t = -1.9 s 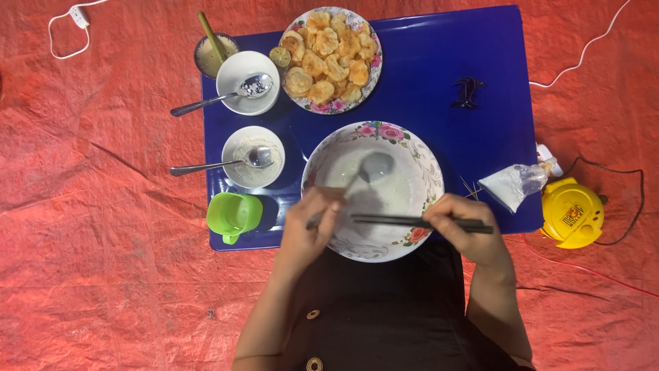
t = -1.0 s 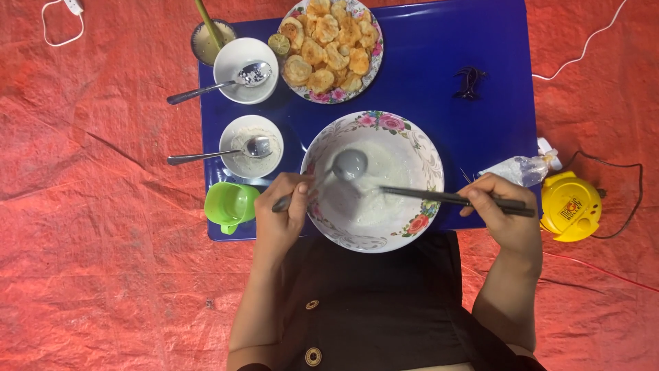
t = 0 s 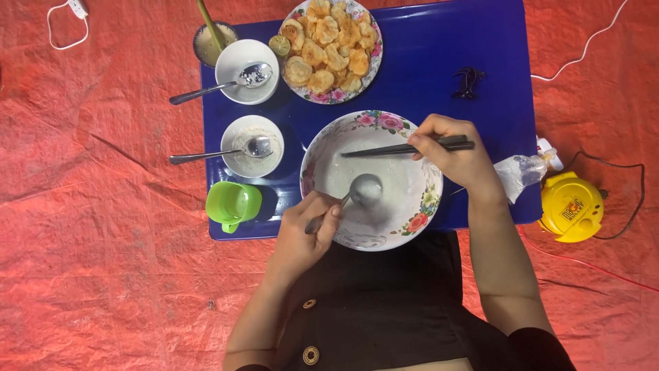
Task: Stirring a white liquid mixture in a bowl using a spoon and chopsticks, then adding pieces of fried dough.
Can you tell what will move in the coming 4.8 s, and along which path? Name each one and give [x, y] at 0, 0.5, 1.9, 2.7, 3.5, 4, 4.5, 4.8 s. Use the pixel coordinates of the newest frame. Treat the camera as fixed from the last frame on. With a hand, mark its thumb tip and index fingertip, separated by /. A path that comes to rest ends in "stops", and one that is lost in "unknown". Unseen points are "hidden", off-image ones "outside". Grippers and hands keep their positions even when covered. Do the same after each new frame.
metal ladle: [348, 197] [356, 196] [351, 193] [367, 199] [363, 205] [365, 201] [349, 205] [343, 174]
pair of black chopsticks: [408, 148] [417, 154] [436, 171] [420, 178] [423, 178] [422, 177] [438, 175] [442, 195]
left hand: [335, 204]/[335, 207] [333, 205]/[335, 211] [334, 207]/[332, 213] [354, 216]/[355, 213] [347, 219]/[347, 217] [343, 217]/[343, 218] [334, 214]/[333, 219] [332, 197]/[332, 197]
right hand: [416, 138]/[417, 144] [431, 142]/[432, 148] [445, 169]/[444, 172] [434, 174]/[435, 175] [435, 172]/[439, 174] [433, 176]/[437, 177] [443, 175]/[446, 177] [451, 190]/[455, 195]

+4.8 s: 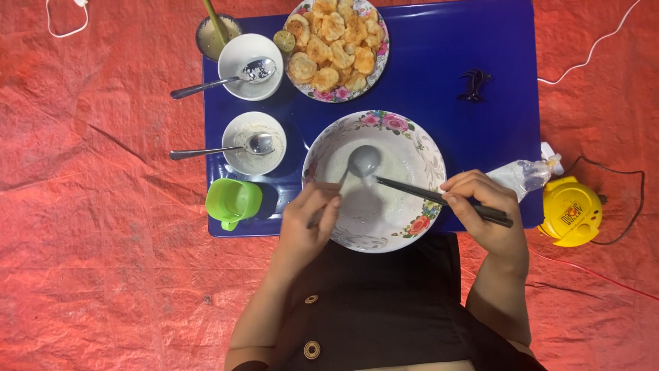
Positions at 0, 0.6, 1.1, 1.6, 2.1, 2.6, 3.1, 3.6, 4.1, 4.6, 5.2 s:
metal ladle: [345, 175] [329, 176] [342, 165] [354, 182] [323, 170] [357, 171] [345, 184] [333, 166] [364, 173] [338, 183] [363, 174]
pair of black chopsticks: [444, 199] [462, 201] [436, 206] [435, 211] [457, 199] [428, 207] [440, 205] [449, 198] [422, 209] [449, 202] [427, 210]
left hand: [334, 199]/[333, 199] [318, 189]/[322, 189] [326, 185]/[329, 187] [331, 191]/[330, 195] [316, 184]/[319, 185] [337, 192]/[336, 195] [325, 187]/[329, 188] [324, 183]/[326, 184] [340, 191]/[342, 188] [321, 186]/[324, 186] [338, 191]/[341, 191]
right hand: [453, 195]/[457, 199] [468, 193]/[463, 197] [454, 199]/[449, 203] [451, 200]/[448, 204] [464, 192]/[457, 196] [448, 198]/[444, 200] [450, 198]/[447, 201] [459, 189]/[453, 193] [443, 198]/[440, 200] [457, 193]/[452, 197] [446, 199]/[442, 201]

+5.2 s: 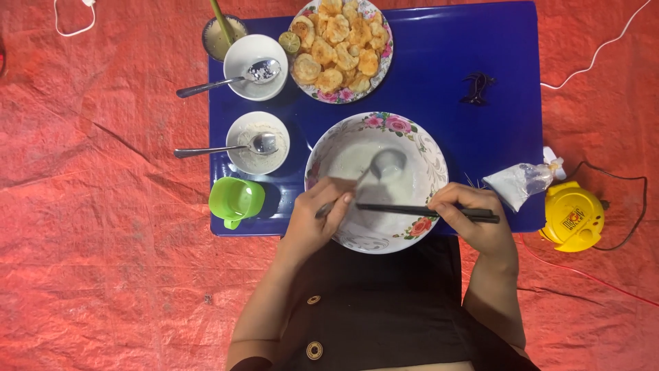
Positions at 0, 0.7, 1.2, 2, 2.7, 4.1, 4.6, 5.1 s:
metal ladle: [364, 174] [359, 170] [340, 165] [351, 186] [348, 162] [363, 161] [323, 179] [350, 201]
pair of black chopsticks: [427, 211] [426, 209] [461, 194] [477, 196] [482, 192] [470, 197] [468, 206] [489, 214]
left hand: [339, 191]/[342, 191] [338, 192]/[337, 196] [337, 198]/[336, 190] [327, 238]/[328, 230] [349, 204]/[349, 192] [349, 222]/[353, 205] [325, 212]/[322, 206] [325, 212]/[328, 215]
right hand: [447, 200]/[443, 202] [446, 199]/[443, 202] [472, 188]/[469, 191] [495, 185]/[491, 196] [507, 185]/[499, 197] [483, 189]/[484, 194] [476, 199]/[476, 205] [508, 210]/[503, 217]

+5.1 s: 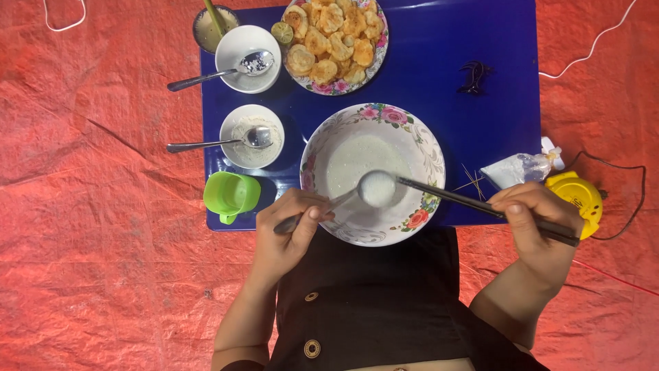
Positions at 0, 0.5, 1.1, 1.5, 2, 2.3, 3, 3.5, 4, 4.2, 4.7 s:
metal ladle: [346, 196] [328, 162] [365, 165] [337, 208] [329, 168] [362, 152] [347, 210] [338, 167] [366, 160] [368, 192] [324, 188]
pair of black chopsticks: [486, 207] [483, 203] [490, 199] [477, 201] [475, 198] [459, 186] [468, 223] [485, 208] [494, 202] [498, 202] [480, 195]
left hand: [321, 207]/[324, 210] [322, 223]/[319, 209] [355, 194]/[355, 188] [306, 201]/[315, 208] [314, 220]/[314, 210] [355, 204]/[357, 190] [331, 211]/[332, 217] [332, 225]/[329, 212] [359, 195]/[358, 188] [347, 199]/[351, 200] [289, 216]/[298, 216]
right hand: [505, 202]/[501, 210] [507, 194]/[501, 204] [516, 191]/[508, 202] [497, 190]/[493, 201] [493, 187]/[491, 197] [474, 181]/[473, 186] [478, 215]/[475, 218] [510, 202]/[505, 210] [516, 195]/[511, 206] [522, 193]/[515, 205] [501, 191]/[499, 199]

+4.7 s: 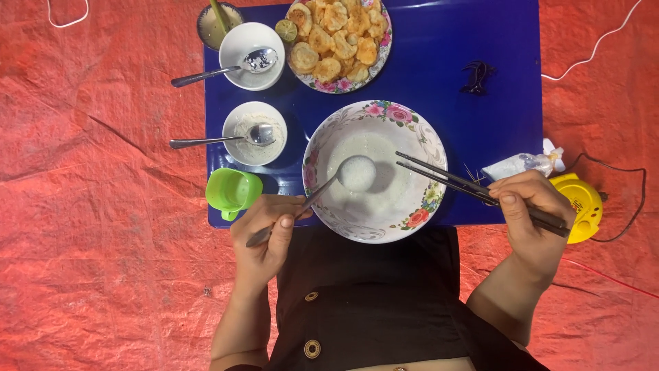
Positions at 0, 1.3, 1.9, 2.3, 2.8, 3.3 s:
metal ladle: [326, 184] [324, 182] [354, 181] [348, 153] [352, 155] [334, 207]
pair of black chopsticks: [482, 194] [457, 200] [486, 210] [481, 192] [465, 188] [486, 216]
left hand: [291, 212]/[300, 212] [317, 209]/[316, 204] [333, 225]/[334, 215] [343, 214]/[342, 200] [346, 195]/[346, 184] [302, 214]/[311, 216]
right hand: [503, 190]/[500, 198] [464, 192]/[465, 195] [505, 206]/[503, 212] [502, 188]/[498, 195] [474, 181]/[475, 186] [501, 208]/[498, 213]

